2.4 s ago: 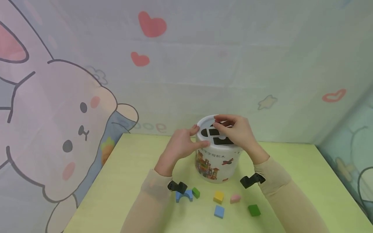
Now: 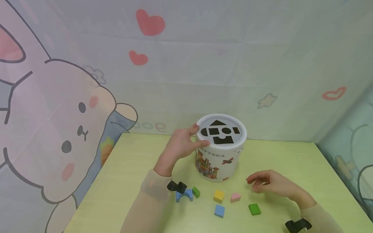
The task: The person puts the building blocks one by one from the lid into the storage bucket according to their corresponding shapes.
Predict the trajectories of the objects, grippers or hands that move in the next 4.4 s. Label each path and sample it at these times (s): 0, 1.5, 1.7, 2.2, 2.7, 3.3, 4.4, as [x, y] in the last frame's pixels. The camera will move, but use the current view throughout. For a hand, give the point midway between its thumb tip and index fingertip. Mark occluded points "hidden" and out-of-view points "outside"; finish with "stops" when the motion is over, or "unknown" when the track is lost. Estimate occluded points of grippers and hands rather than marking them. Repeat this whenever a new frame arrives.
green square block: [255, 209] [253, 206] [252, 205] [251, 202] [254, 195] [252, 192] [256, 173]
right hand: [245, 181] [246, 200] [246, 198] [246, 196] [248, 191] [246, 188] [249, 169]

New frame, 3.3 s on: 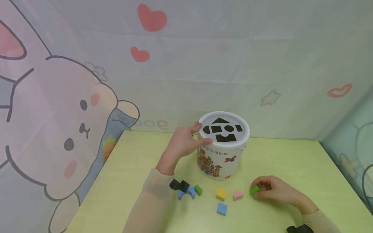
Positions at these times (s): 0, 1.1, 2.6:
green square block: [255, 190] [259, 172] [256, 130]
right hand: [248, 186] [252, 167] [249, 129]

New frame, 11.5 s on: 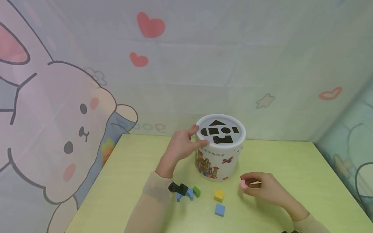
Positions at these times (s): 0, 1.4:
pink semicircle block: [243, 185] [237, 148]
right hand: [236, 179] [234, 146]

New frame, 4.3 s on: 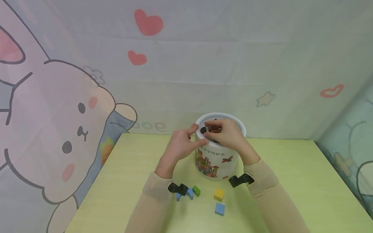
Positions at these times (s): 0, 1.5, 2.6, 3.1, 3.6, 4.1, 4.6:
right hand: [202, 128] [235, 133] [216, 184] [214, 188] stops

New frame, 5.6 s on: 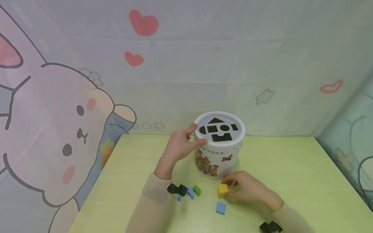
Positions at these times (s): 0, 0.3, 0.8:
yellow cube block: [223, 190] [226, 180] [228, 153]
right hand: [220, 186] [223, 176] [227, 151]

